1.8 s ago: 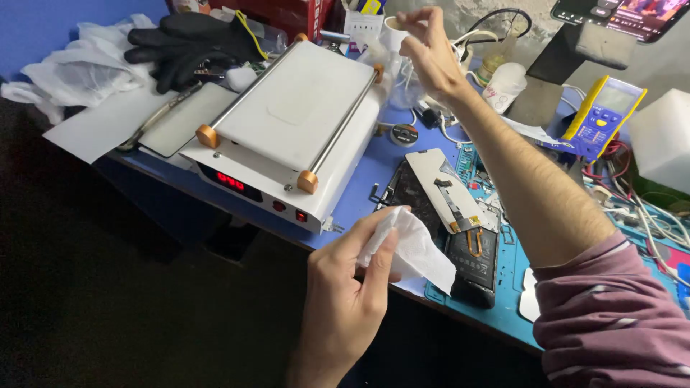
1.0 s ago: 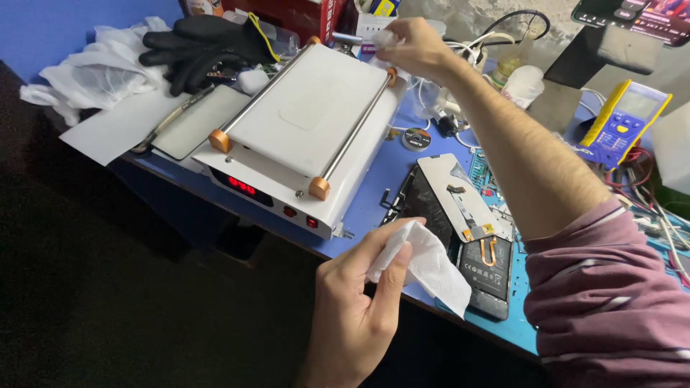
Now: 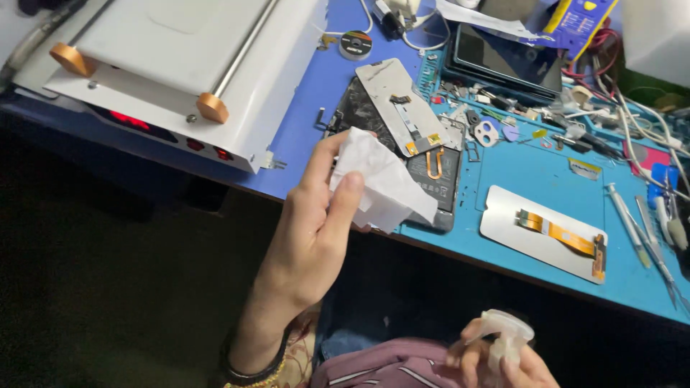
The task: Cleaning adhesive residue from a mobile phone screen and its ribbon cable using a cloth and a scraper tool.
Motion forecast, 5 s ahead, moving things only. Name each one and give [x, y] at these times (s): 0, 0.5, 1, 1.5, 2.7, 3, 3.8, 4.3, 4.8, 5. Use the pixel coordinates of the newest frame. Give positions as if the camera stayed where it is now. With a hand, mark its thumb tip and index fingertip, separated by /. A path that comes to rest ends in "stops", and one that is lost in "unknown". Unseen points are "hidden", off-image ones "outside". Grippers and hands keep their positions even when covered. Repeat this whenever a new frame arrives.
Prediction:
white cleaning cloth: [379, 183] [363, 173] [326, 165] [330, 185] [556, 265] [599, 315] outside outside outside outside
clear spray bottle: [505, 347] [431, 273] [412, 254] hidden [508, 18] hidden hidden hidden hidden hidden
silver-backed phone screen with long orange ribbon cable: [543, 234] [543, 234] [543, 234] [543, 234] [543, 234] [543, 234] [553, 234] [557, 243] [559, 242] [567, 238]
left hand: [357, 174]/[366, 143] [342, 173]/[358, 119] [299, 162]/[316, 103] [289, 167]/[313, 118] [536, 250]/[510, 216] [577, 308]/[548, 271] [560, 248]/[592, 186] [576, 251]/[599, 197] [573, 221]/[574, 208] [582, 219]/[594, 215]
right hand: [508, 346]/[470, 330] [454, 268]/[401, 205] [431, 231]/[375, 225] unknown

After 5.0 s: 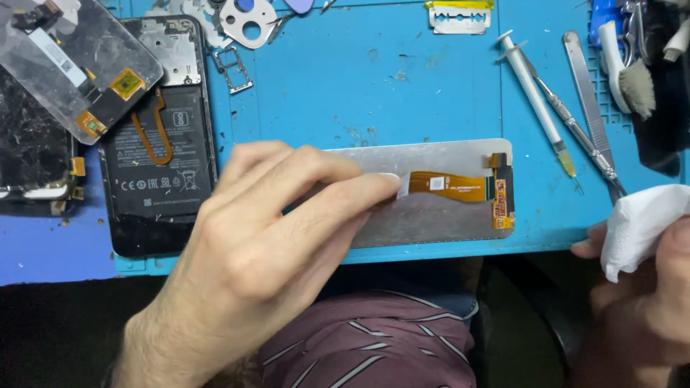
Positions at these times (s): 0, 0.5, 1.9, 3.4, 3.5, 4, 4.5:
white cleaning cloth: [640, 224] [521, 351] [412, 223] [346, 277] [339, 241] [335, 271] [325, 238]
silver-backed phone screen with long orange ribbon cable: [404, 196] [405, 196] [415, 193] [407, 175] stops
left hand: [368, 199]/[387, 183] [501, 192]/[512, 138] [399, 255]/[314, 163] [301, 194]/[259, 166] [310, 168]/[252, 169] [316, 161]/[253, 175] [299, 159]/[250, 176]
right hand: [684, 225]/[604, 232] outside/[580, 327] [436, 245]/[397, 192] [369, 291]/[329, 224] [360, 276]/[326, 216] [353, 285]/[315, 236] [340, 265]/[305, 216]

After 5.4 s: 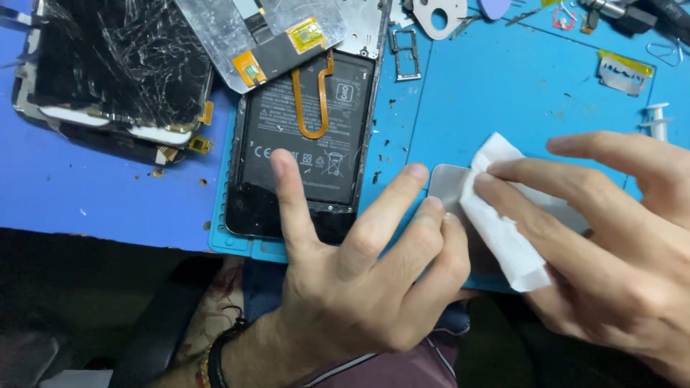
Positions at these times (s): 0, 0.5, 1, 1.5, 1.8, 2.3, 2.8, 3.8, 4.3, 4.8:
white cleaning cloth: [505, 216] [535, 220] [485, 210] [521, 210] [536, 212] [517, 262] [530, 277] [512, 268] [493, 243] [488, 244]
silver-backed phone screen with long orange ribbon cable: [523, 221] [517, 217] [537, 223] [540, 229] [533, 224] [542, 213] [547, 230] [527, 225] [512, 205] [509, 209]
metal scraper tool: [674, 124] [674, 124] [674, 124] [674, 124] [674, 124] [674, 124] [674, 124] [667, 176] [551, 149] [524, 154]
left hand: [458, 226]/[448, 226] [456, 228]/[446, 223] [469, 226]/[452, 225] [484, 247]/[449, 227] [462, 227]/[451, 228] [481, 218]/[478, 213] [508, 239]/[526, 217] [494, 249]/[510, 229] [502, 248]/[478, 199] [497, 262]/[479, 208]
right hand: [520, 243]/[481, 185] [539, 250]/[496, 189] [511, 246]/[482, 182] [532, 232]/[510, 184] [543, 238]/[513, 184] [548, 295]/[500, 231] outside/[676, 319] [664, 169]/[640, 172] [582, 189]/[556, 197] [583, 193]/[557, 206]

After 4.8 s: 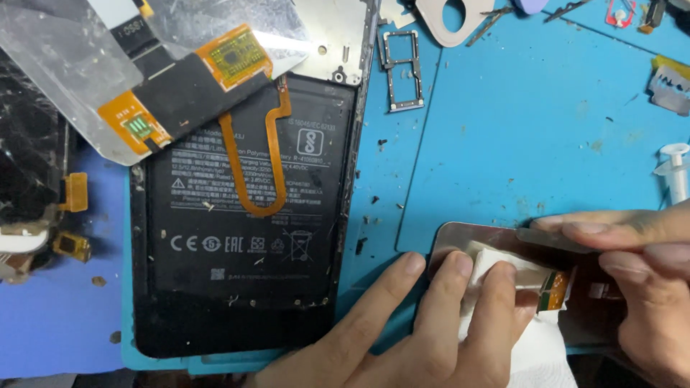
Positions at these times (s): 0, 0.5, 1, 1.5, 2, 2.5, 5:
white cleaning cloth: [523, 329] [521, 335] [523, 335] [526, 342] [528, 335] [529, 340] outside
silver-backed phone screen with long orange ribbon cable: [552, 282] [548, 284] [549, 284] [551, 285] [551, 283] [551, 282] [592, 318]
metal scraper tool: [604, 246] [604, 243] [604, 238] [605, 240] [601, 238] [599, 237] outside
left hand: [529, 341]/[517, 288] [534, 339]/[507, 284] [537, 338]/[505, 290] [537, 329]/[504, 292] [539, 336]/[513, 287] [536, 340]/[515, 289] [560, 376]/outside
right hand: [623, 236]/[585, 243] [623, 231]/[594, 237] [623, 230]/[588, 230] [632, 231]/[600, 232] [615, 228]/[579, 229] [612, 226]/[579, 229] outside/[556, 377]

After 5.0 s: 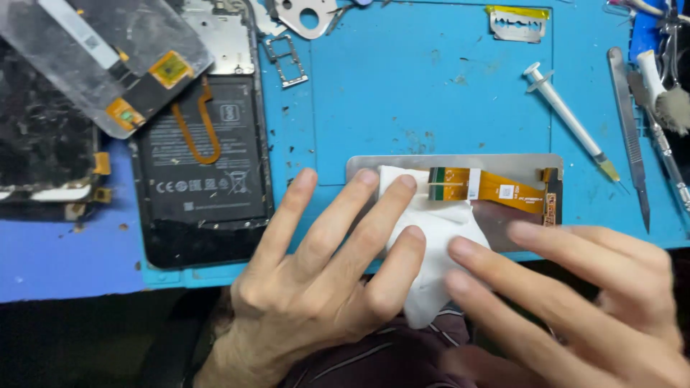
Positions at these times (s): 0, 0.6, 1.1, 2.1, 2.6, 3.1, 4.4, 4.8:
white cleaning cloth: [437, 239] [396, 229] [377, 214] [407, 252] [398, 272] [431, 275] [408, 282] [419, 279]
silver-backed phone screen with long orange ribbon cable: [458, 199] [452, 200] [444, 201] [449, 204] stops
white syringe: [571, 122] [571, 122] [571, 122] [571, 122] [571, 122] [571, 122] [654, 80] [623, 116]
left hand: [422, 236]/[415, 231] [375, 205]/[350, 204] [357, 233]/[334, 223] [369, 200]/[337, 220] [380, 209]/[346, 204] [385, 269]/[401, 259] [386, 280]/[400, 260] [399, 267]/[416, 252]
right hand: [471, 354]/[475, 271] [362, 375]/[395, 184] [354, 344]/[368, 171] [388, 331]/[378, 202] [392, 348]/[372, 236] outside [687, 131]/[667, 121] outside

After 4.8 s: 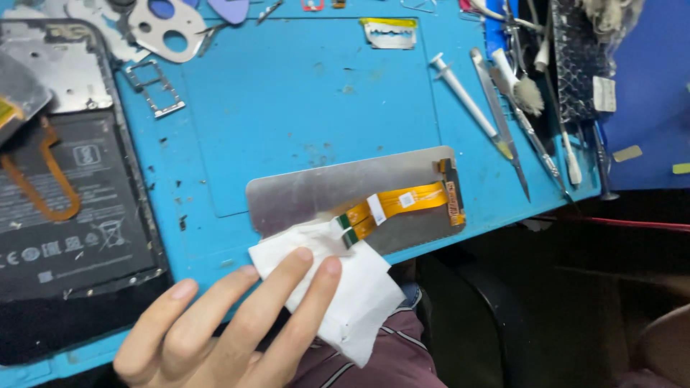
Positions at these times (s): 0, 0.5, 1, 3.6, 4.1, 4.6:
white cleaning cloth: [340, 286] [341, 281] [309, 284] [277, 244] [278, 241] [301, 247]
silver-backed phone screen with long orange ribbon cable: [356, 208] [356, 208] [356, 208] [303, 181] [305, 179] [329, 187]
metal scraper tool: [536, 145] [538, 114] [446, 121] hidden hidden [374, 162]
left hand: [319, 279]/[332, 260] [329, 274]/[337, 259] [290, 278]/[303, 262] [261, 266]/[280, 254] [265, 265]/[281, 247] [291, 260]/[299, 255]
right hand: [649, 88]/[642, 83] [591, 123]/[606, 127] [475, 137]/[445, 129] unknown

